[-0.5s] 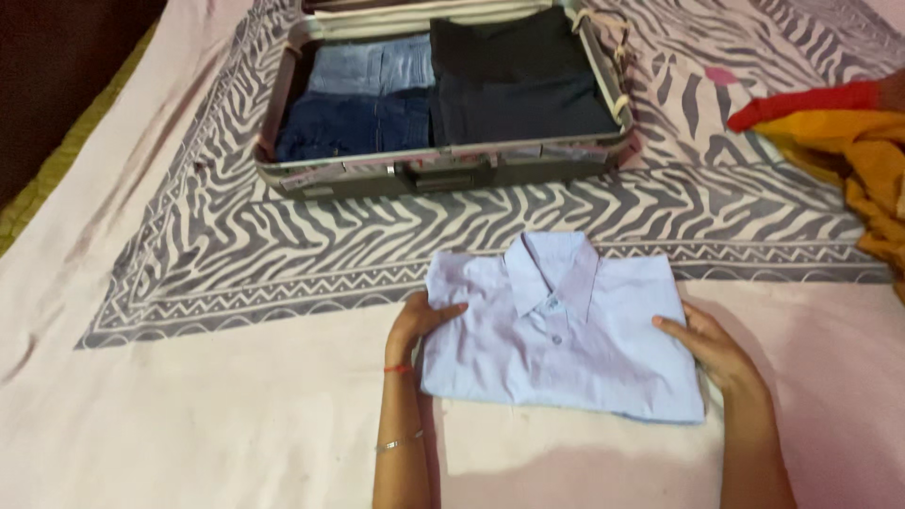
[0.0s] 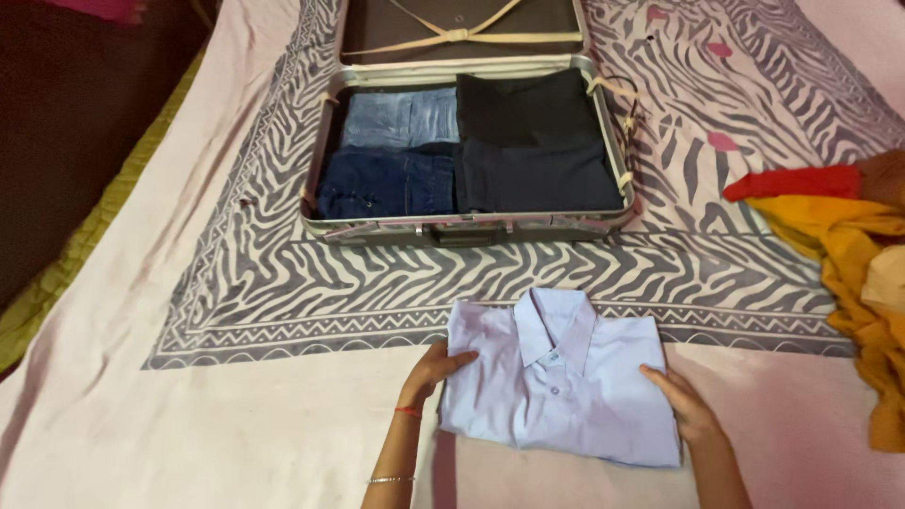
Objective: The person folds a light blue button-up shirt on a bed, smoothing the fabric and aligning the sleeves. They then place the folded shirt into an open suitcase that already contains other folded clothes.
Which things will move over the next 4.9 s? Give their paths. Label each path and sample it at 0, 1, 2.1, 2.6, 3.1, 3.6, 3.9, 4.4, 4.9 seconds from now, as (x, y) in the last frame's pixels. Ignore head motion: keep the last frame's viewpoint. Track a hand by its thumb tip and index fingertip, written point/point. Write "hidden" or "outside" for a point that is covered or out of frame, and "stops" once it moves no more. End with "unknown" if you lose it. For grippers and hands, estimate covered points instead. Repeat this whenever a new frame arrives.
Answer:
light blue button-up shirt: (557, 385) (509, 226) (437, 174) (428, 161) (417, 130) stops
left hand: (476, 354)/(470, 343) (415, 204)/(417, 199) (378, 203)/(364, 175) (374, 199)/(368, 182) (419, 194)/(405, 171) (467, 182)/(450, 150) (491, 191)/(472, 151) (549, 214)/(528, 174) (647, 231)/(628, 189)
right hand: (644, 371)/(633, 367) (610, 217)/(601, 211) (508, 195)/(522, 185) (498, 187)/(511, 179) (502, 192)/(519, 171) (524, 172)/(548, 143) (552, 184)/(580, 152) (619, 206)/(647, 175) (736, 214)/(756, 187)

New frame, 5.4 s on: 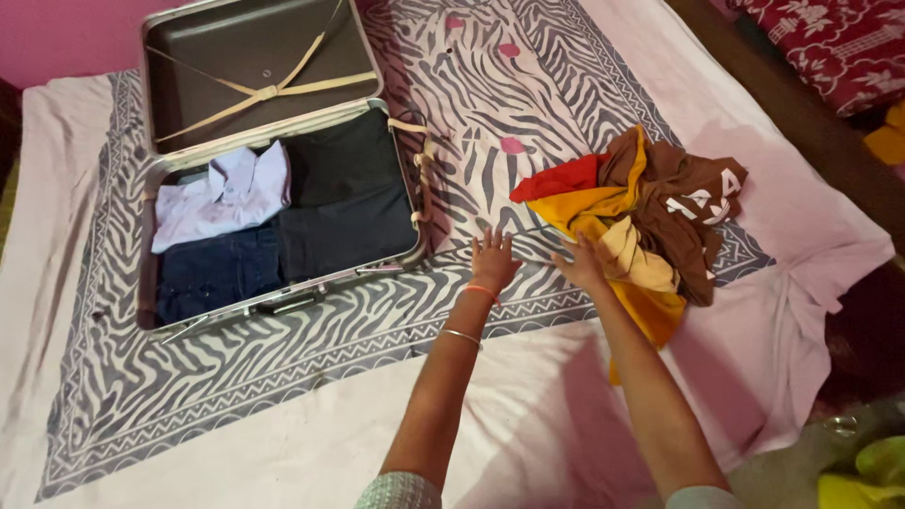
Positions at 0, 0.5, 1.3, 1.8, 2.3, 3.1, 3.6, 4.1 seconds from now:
mustard yellow top: (615, 247) (615, 247) (514, 269) (441, 289) (336, 270) (405, 231) (434, 222) (482, 305)
left hand: (521, 263)/(507, 232) (504, 282)/(496, 258) (479, 185)/(494, 173) (359, 213)/(370, 171) (279, 298)/(286, 291) (307, 370)/(303, 324) (373, 316)/(347, 285) (230, 304)/(242, 321)
right hand: (542, 251)/(555, 230) (556, 255)/(573, 241) (506, 280)/(496, 262) (402, 248)/(390, 199) (217, 164)/(200, 94) (369, 150)/(378, 98) (383, 139)/(369, 89) (666, 42)/(663, 17)

